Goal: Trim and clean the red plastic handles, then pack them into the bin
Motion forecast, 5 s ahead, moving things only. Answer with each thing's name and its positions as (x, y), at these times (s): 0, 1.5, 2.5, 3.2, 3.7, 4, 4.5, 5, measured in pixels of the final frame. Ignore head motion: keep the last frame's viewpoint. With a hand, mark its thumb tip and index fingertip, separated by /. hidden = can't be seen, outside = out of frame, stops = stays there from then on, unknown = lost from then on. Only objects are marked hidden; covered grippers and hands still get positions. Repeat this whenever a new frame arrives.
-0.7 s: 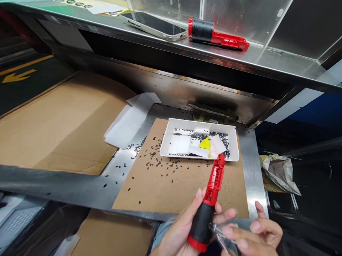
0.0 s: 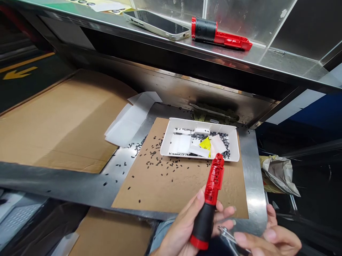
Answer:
red plastic handle with black grip: (209, 202) (209, 206) (209, 202) (187, 191) (204, 191) (213, 191) (224, 192) (222, 192)
small metal nippers: hidden (220, 241) (222, 239) (211, 179) (210, 170) stops
white cleaning sponge: (218, 144) (218, 144) (218, 144) (218, 144) (219, 135) (253, 159) (257, 205) (242, 187)
left hand: (204, 190)/(218, 202) (206, 192)/(216, 206) (206, 191)/(216, 199) (181, 188)/(185, 181) unknown

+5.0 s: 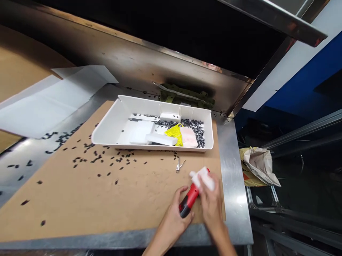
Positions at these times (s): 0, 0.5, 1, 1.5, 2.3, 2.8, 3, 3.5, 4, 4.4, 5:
red plastic handle with black grip: (192, 195) (196, 195) (191, 195) (188, 196) (190, 192) (186, 193) (187, 195) (186, 198) (188, 194) (187, 199) (185, 196)
white cleaning sponge: (204, 179) (187, 204) (203, 164) (192, 170) (186, 187) (205, 163) (194, 184) (209, 170) (214, 167) (218, 180) (214, 185)
left hand: (194, 212)/(187, 191) (194, 212)/(184, 197) (187, 219)/(186, 187) (185, 219)/(183, 189) (179, 217)/(182, 187) (181, 217)/(183, 190) (181, 219)/(181, 191) (179, 223)/(181, 193) (179, 224)/(181, 195) (174, 219)/(180, 195) (161, 211)/(174, 200)
right hand: (202, 195)/(198, 181) (200, 198)/(192, 186) (203, 186)/(198, 174) (197, 191)/(191, 178) (195, 192)/(188, 177) (199, 188)/(195, 174) (195, 192)/(191, 176) (201, 187)/(199, 172) (211, 182)/(209, 170) (210, 187)/(206, 174) (206, 192)/(202, 180)

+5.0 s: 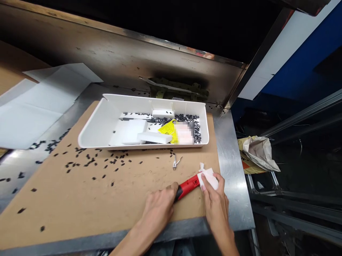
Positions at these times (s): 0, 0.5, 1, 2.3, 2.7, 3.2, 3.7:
red plastic handle with black grip: (184, 188) (182, 181) (181, 181) (181, 182) (180, 188) (178, 191) (179, 191)
white cleaning sponge: (208, 178) (210, 175) (204, 172) (206, 173) (206, 174) (208, 189) (208, 197)
left hand: (161, 204)/(174, 193) (165, 180)/(174, 182) (164, 177)/(174, 181) (165, 178)/(173, 182) (161, 184)/(171, 187) stops
right hand: (205, 183)/(200, 172) (210, 186)/(202, 177) (201, 178)/(191, 173) (202, 179)/(192, 173) (208, 182)/(201, 172) (207, 187)/(203, 176) (205, 192)/(204, 180)

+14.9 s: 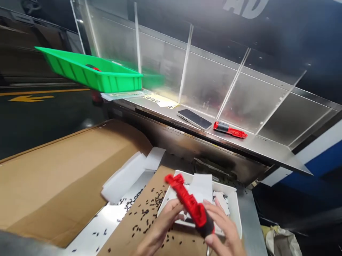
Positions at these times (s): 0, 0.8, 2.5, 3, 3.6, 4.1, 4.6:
red plastic handle with black grip: (191, 206) (220, 193) hidden hidden (214, 252) (213, 251) (214, 249)
white foam sleeve: (201, 190) hidden (200, 220) (203, 224) (208, 227) (204, 223) (209, 239)
right hand: (206, 238)/(200, 211) (236, 215)/(225, 213) unknown

